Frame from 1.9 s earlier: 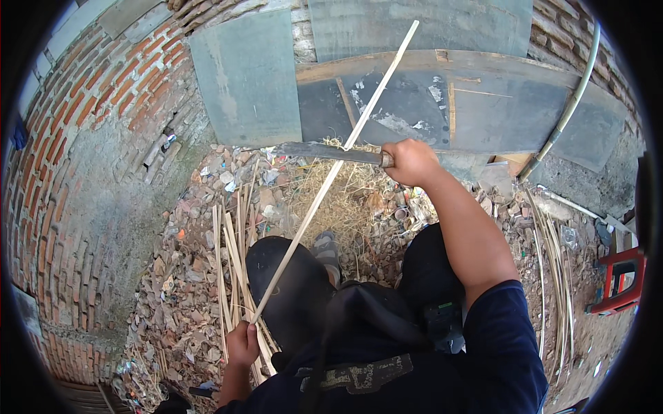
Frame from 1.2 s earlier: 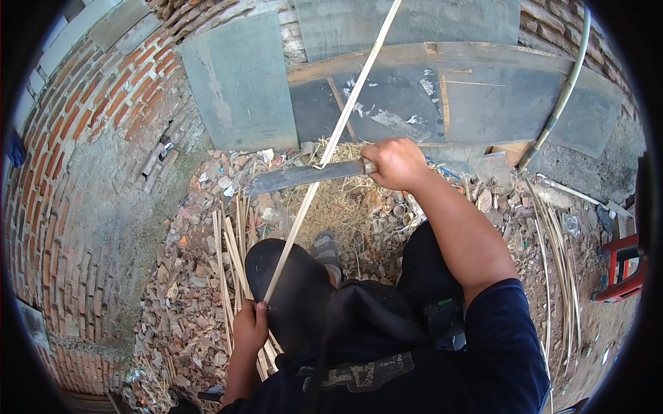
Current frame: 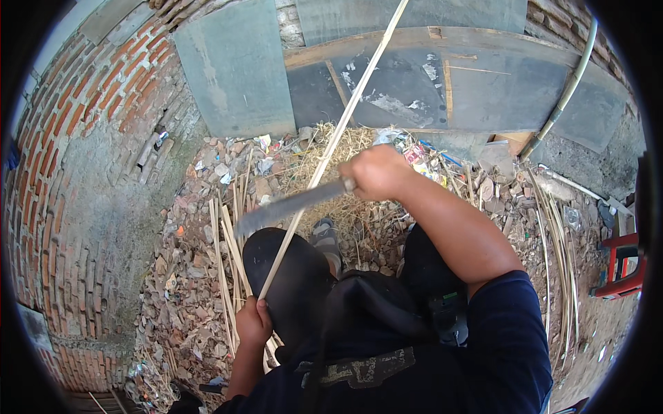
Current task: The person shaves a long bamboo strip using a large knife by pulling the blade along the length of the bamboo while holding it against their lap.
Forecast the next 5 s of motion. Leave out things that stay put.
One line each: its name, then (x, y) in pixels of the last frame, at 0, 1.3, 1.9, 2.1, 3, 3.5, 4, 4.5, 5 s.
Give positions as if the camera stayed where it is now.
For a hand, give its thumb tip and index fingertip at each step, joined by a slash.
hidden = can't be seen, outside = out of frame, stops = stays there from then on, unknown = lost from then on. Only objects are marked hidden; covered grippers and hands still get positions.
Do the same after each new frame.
large knife with wooden handle: (311, 197) (313, 174) (323, 176) (309, 184) (315, 168) (334, 129) (312, 203) (338, 119) (331, 148)
left hand: (262, 298)/(260, 307) (263, 296)/(261, 306) (264, 294)/(261, 304) (263, 296)/(261, 305) (264, 294)/(261, 305) (264, 294)/(261, 304) (262, 295)/(260, 304) (262, 294)/(260, 305) (261, 314)/(260, 324)
right hand: (366, 182)/(360, 173) (369, 172)/(365, 164) (369, 170)/(368, 163) (363, 165)/(363, 159) (365, 177)/(365, 168) (385, 149)/(385, 137) (364, 178)/(361, 172) (390, 144)/(388, 132) (384, 156)/(383, 146)

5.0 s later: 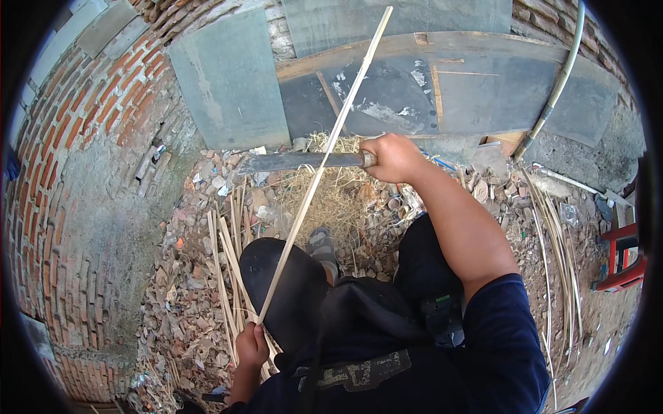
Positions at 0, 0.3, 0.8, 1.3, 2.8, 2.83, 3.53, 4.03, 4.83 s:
long pale bamboo strip: (316, 179) (319, 186) (321, 182) (320, 178) (321, 182) (321, 182) (307, 187) (316, 191) (322, 194)
large knife with wooden handle: (319, 159) (309, 213) (323, 150) (315, 156) (305, 209) (303, 214) (307, 206) (327, 136) (331, 128)
right hand: (370, 164)/(369, 155) (358, 197)/(352, 191) (376, 158)/(372, 147) (366, 159)/(366, 150) (353, 187)/(349, 180) (349, 193)/(344, 188) (352, 191)/(348, 184) (379, 152)/(379, 144) (386, 148)/(385, 139)

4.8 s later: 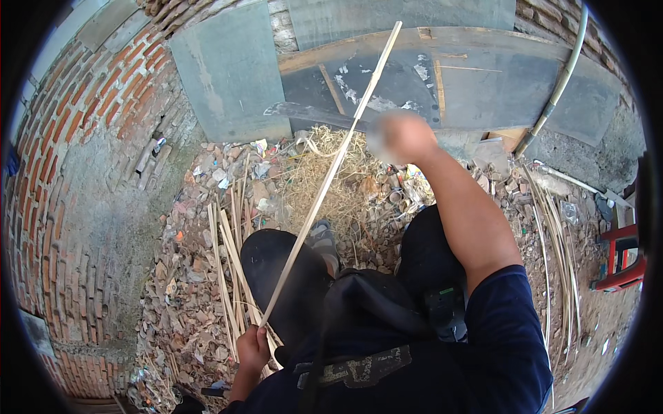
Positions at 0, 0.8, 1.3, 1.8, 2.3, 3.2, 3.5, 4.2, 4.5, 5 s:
large knife with wooden handle: (336, 119) (334, 125) (317, 181) (335, 128) (332, 124) (349, 116) (327, 183) (411, 71) (344, 119) (350, 127)
right hand: (391, 141)/(389, 131) (388, 136)/(389, 127) (367, 166)/(364, 159) (388, 146)/(387, 137) (383, 137)/(382, 130) (397, 139)/(394, 129) (379, 171)/(374, 162) (417, 110)/(424, 109) (391, 136)/(393, 127) (402, 143)/(399, 132)

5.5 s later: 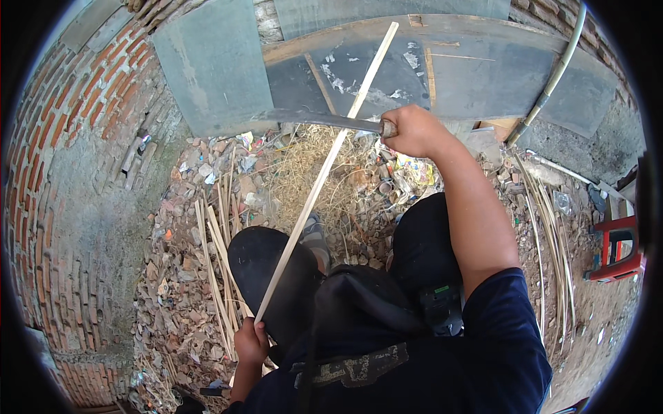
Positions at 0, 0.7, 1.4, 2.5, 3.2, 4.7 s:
left hand: (261, 321)/(256, 326) (258, 319)/(255, 327) (262, 322)/(257, 330) (260, 323)/(256, 331) (261, 321)/(256, 327) (258, 308)/(255, 319)

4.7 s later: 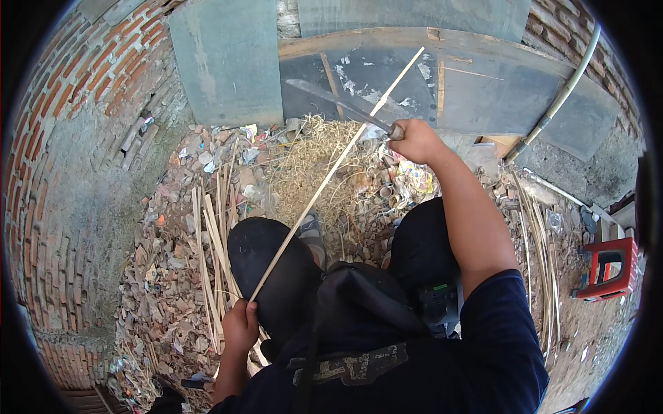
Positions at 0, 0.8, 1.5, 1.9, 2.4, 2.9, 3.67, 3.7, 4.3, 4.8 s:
long pale bamboo strip: (325, 182) (315, 182) (327, 182) (332, 181) (307, 175) (333, 169) (332, 168) (330, 167) (324, 163) (323, 156)
large knife with wooden handle: (354, 111) (322, 154) (333, 146) (339, 138) (321, 136) (324, 158) (376, 101) (365, 106) (345, 127) (346, 121)
right hand: (391, 152)/(393, 146) (378, 165)/(375, 156) (374, 168)/(381, 160) (380, 164)/(390, 155) (364, 160)/(370, 148) (373, 168)/(375, 154) (405, 139)/(408, 129) (402, 142)/(405, 132) (392, 136)/(396, 127) (395, 133)/(391, 123)

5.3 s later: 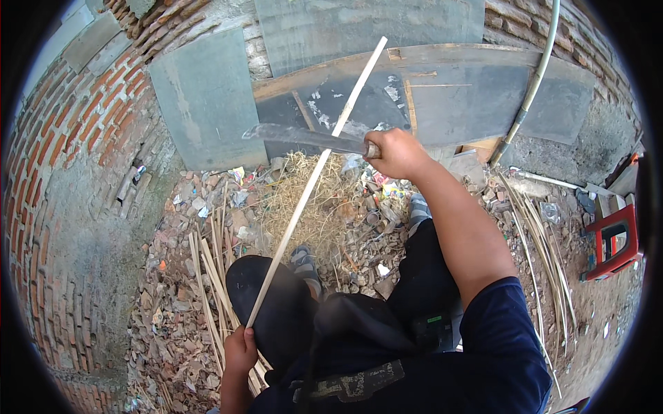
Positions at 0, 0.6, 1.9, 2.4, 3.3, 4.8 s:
long pale bamboo strip: (307, 193) (314, 207) (307, 207) (298, 205) (307, 212) (310, 209)
large knife with wooden handle: (325, 142) (312, 187) (321, 164) (305, 178) (326, 158) (307, 190)
right hand: (373, 159)/(372, 148) (362, 192)/(363, 180) (360, 185)/(362, 174) (350, 191)/(352, 181) (365, 180)/(368, 171) (357, 195)/(363, 182)

